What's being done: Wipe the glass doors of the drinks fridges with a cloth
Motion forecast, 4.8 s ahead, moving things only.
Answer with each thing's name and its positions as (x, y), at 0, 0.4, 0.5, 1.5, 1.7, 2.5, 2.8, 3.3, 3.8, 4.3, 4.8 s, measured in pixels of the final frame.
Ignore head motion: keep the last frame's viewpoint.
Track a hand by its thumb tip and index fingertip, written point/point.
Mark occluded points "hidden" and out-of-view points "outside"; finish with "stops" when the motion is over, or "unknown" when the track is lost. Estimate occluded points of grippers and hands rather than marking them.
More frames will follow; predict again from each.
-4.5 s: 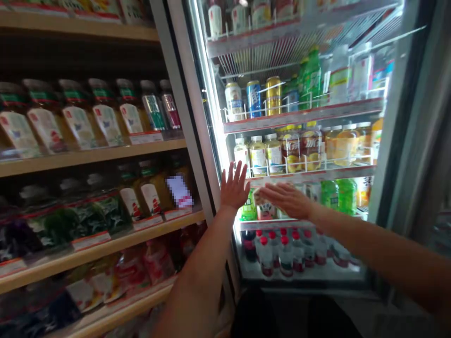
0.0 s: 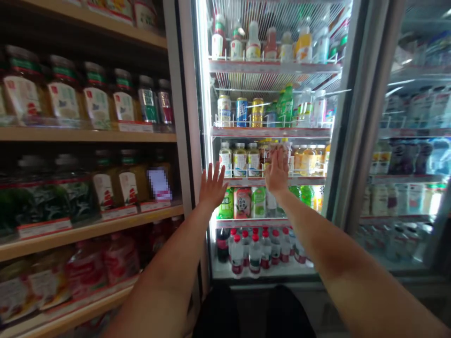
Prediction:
small pale cleaning cloth: (276, 152) (260, 164) (240, 186) (307, 183) (323, 183) (291, 174) (264, 195) (256, 197) (259, 194) (261, 224) (304, 205)
left hand: (226, 183)/(224, 166) (222, 187)/(221, 173) (223, 187)/(221, 173) (230, 195)/(232, 183) (231, 196)/(232, 183) (231, 198)/(233, 184) (230, 198)/(233, 184) (230, 198)/(232, 185) (232, 203)/(233, 190) (236, 206)/(233, 190) (235, 205)/(233, 189)
right hand: (269, 167)/(274, 150) (260, 182)/(255, 165) (254, 196)/(238, 184) unknown

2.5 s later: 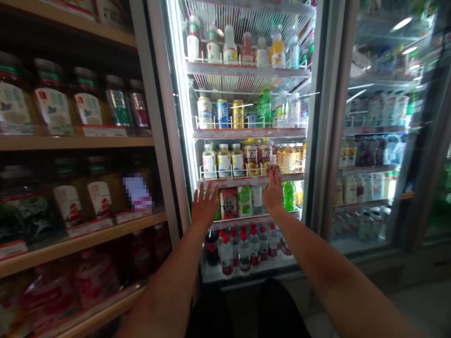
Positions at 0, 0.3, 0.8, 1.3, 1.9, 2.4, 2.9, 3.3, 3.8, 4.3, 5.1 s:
small pale cleaning cloth: (273, 172) (249, 194) (241, 197) (244, 194) (248, 222) (286, 201) (273, 193) (263, 187) (233, 189) (226, 182) (216, 177)
left hand: (216, 199)/(218, 185) (216, 200)/(217, 186) (216, 200)/(217, 187) (217, 205)/(218, 191) (222, 207)/(219, 191) stops
right hand: (263, 191)/(258, 173) (262, 204)/(247, 194) (250, 213)/(237, 202) (254, 210)/(240, 199) (264, 221)/(247, 218) (293, 215)/(283, 201) unknown

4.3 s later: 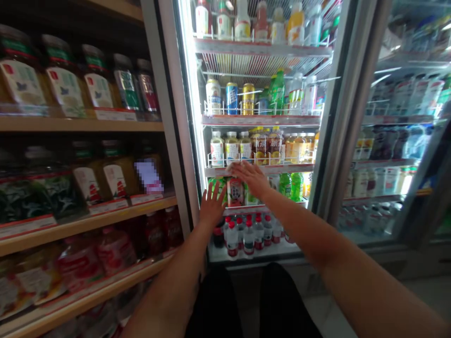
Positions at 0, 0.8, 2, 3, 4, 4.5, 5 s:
small pale cleaning cloth: (234, 170) (224, 165) (231, 137) (248, 137) (249, 134) (239, 143) (233, 158)
left hand: (223, 202)/(226, 187) (230, 179)/(229, 163) (236, 157)/(241, 143) (248, 157)/(256, 143) (243, 148)/(253, 139) (234, 157)/(244, 148) (229, 168)/(238, 160)
right hand: (249, 176)/(233, 167) (257, 164)/(253, 150) (275, 151)/(278, 136) (277, 158)/(279, 144) stops

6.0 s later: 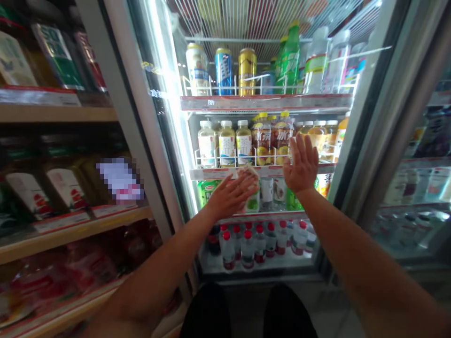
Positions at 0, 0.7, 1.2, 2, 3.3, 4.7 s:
small pale cleaning cloth: (247, 179) (192, 134) (214, 152) (220, 170) (223, 198) (206, 111)
left hand: (243, 195)/(258, 185) (215, 160)/(206, 134) (230, 177)/(231, 157) (227, 190)/(230, 174) (220, 219)/(222, 198) (215, 184)/(212, 165)
right hand: (286, 160)/(290, 138) (288, 161)/(291, 137) (288, 161)/(291, 138) (289, 160)/(291, 138) (233, 207)/(226, 197) (226, 122)/(206, 106)

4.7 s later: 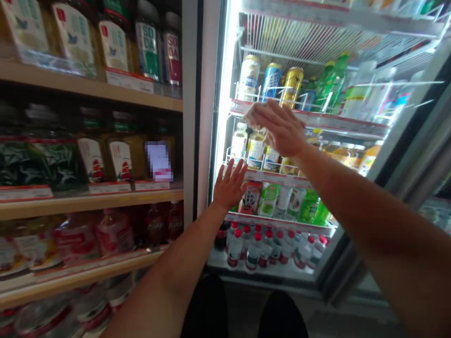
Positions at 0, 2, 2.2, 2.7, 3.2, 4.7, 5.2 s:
small pale cleaning cloth: (256, 116) hidden (329, 184) (288, 194) (265, 191) hidden (293, 215)

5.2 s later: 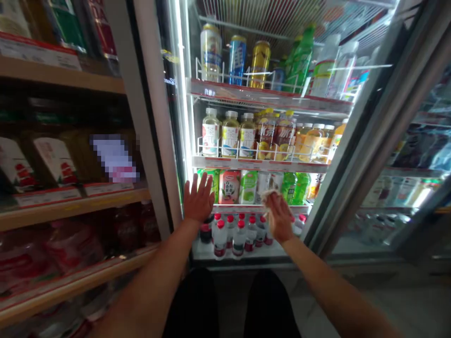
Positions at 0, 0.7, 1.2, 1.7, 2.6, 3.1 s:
small pale cleaning cloth: (271, 199) (220, 224) (212, 232) (234, 199) (282, 192) hidden
right hand: (272, 212)/(271, 199) (234, 229)/(220, 224) (224, 238)/(210, 235) (244, 216)/(232, 205) (282, 209)/(278, 196) unknown

